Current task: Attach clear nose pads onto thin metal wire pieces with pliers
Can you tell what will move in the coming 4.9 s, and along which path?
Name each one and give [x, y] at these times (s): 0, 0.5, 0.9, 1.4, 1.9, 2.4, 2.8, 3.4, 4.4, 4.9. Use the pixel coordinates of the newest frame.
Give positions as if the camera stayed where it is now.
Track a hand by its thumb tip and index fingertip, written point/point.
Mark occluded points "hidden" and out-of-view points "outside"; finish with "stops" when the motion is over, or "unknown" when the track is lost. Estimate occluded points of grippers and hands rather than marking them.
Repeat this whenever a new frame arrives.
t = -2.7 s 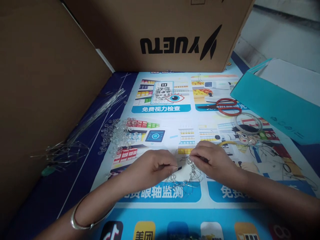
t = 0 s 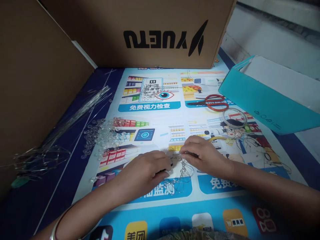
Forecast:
left hand: [169, 171]/[173, 172] [167, 172]/[171, 173] [168, 172]/[171, 174] [169, 172]/[169, 174] [168, 173]/[171, 171] [168, 172]/[171, 172] [169, 172]/[172, 171] [172, 168]/[177, 157] [170, 163]/[172, 166] [168, 163]/[171, 166]
right hand: [183, 155]/[181, 156] [198, 165]/[186, 163] [192, 169]/[187, 165] [187, 167]/[185, 167] [186, 163]/[183, 165] [187, 164]/[183, 151] [187, 164]/[180, 152] [186, 163]/[176, 157] [192, 174]/[187, 164] [193, 171]/[191, 165]

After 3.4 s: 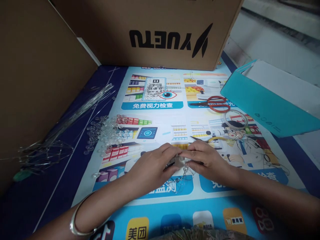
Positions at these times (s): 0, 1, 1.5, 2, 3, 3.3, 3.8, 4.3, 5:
left hand: [174, 166]/[180, 155] [173, 161]/[175, 164] [171, 161]/[174, 164] [171, 162]/[174, 165] [171, 162]/[173, 164] [171, 161]/[173, 163] [173, 161]/[175, 161] [162, 162]/[170, 160] [168, 163]/[171, 168]
right hand: [188, 162]/[179, 155] [194, 173]/[189, 162] [195, 170]/[193, 163] [197, 169]/[192, 163] [184, 178]/[186, 170] [186, 171]/[187, 171] [187, 164]/[187, 167] stops

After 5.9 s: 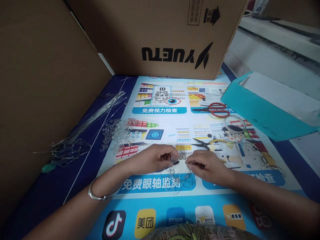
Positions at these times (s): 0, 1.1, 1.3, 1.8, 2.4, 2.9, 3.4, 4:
clear bead and wire ring: [181, 173] [179, 172] [180, 173] [179, 174] [179, 175] [178, 178] [178, 177] [181, 160]
left hand: [171, 164]/[178, 160] [173, 165]/[179, 167] [173, 166]/[179, 167] [172, 165]/[178, 168] [170, 166]/[177, 166] [169, 167]/[176, 168] [169, 168]/[173, 166] [174, 157]/[178, 158]
right hand: [190, 166]/[187, 165] [193, 163]/[183, 157] [193, 163]/[183, 156] [192, 163]/[184, 156] [192, 165]/[182, 159] [186, 166]/[178, 163] [186, 163]/[180, 162] [188, 151]/[182, 150]

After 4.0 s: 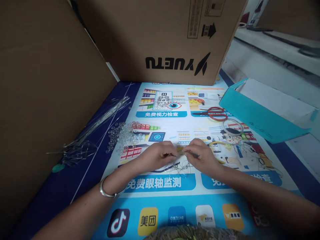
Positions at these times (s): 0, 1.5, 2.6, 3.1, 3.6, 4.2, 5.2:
clear bead and wire ring: [182, 161] [183, 133] stops
left hand: [175, 157]/[179, 158] [175, 132]/[178, 123] [175, 137]/[180, 125] [176, 138]/[179, 126] [164, 124]/[167, 117] [156, 97]/[160, 94] [163, 99]/[167, 102]
right hand: [188, 152]/[183, 151] [193, 132]/[191, 125] [192, 134]/[191, 126] [192, 136]/[191, 126] [195, 131]/[193, 125] [198, 128]/[194, 125] [197, 129]/[193, 126]

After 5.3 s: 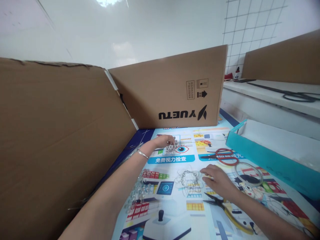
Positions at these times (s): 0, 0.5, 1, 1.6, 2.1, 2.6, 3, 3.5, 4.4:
clear bead and wire cluster: [173, 147] [173, 147] [171, 151] [200, 239] [206, 230] [195, 226] [193, 229] [194, 234] [196, 232]
left hand: [170, 145]/[175, 146] [170, 143]/[173, 144] [167, 149]/[173, 152] [193, 237]/outside [190, 237]/outside [177, 220]/[181, 219] [182, 229]/[187, 224] [185, 237]/[188, 232] [186, 234]/[190, 232]
right hand: [205, 177]/[201, 173] [205, 177]/[201, 173] [217, 196]/[212, 185] [228, 206]/[221, 192] [218, 225]/[208, 211] [210, 223]/[205, 219] [206, 239]/[199, 222] [204, 234]/[199, 230] [206, 221]/[202, 221]

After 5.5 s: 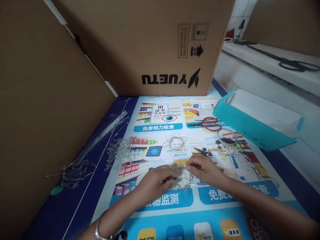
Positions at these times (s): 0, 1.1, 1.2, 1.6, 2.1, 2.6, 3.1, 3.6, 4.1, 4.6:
clear bead and wire ring: [177, 145] [177, 145] [177, 145] [177, 145] [177, 146] [176, 150] [176, 150] [176, 148] [175, 150] [168, 148]
clear bead and wire cluster: [183, 179] [187, 177] [189, 175] [193, 173] [197, 169] [198, 166] [197, 163] [198, 152] [193, 151] [186, 150]
left hand: [174, 180]/[177, 180] [167, 161]/[169, 161] [165, 153]/[166, 154] [168, 135]/[170, 135] [169, 141]/[171, 140] [166, 147]/[167, 147] [167, 147]/[168, 144] [167, 146]/[169, 146] [166, 147]/[168, 146] [158, 144]/[159, 146]
right hand: [189, 167]/[189, 170] [194, 164]/[195, 169] [195, 162]/[196, 167] [199, 159]/[200, 164] [203, 155]/[205, 160] [204, 152]/[205, 157] [204, 151]/[207, 156] [204, 140]/[206, 146] [199, 140]/[202, 145] [191, 139]/[192, 143]

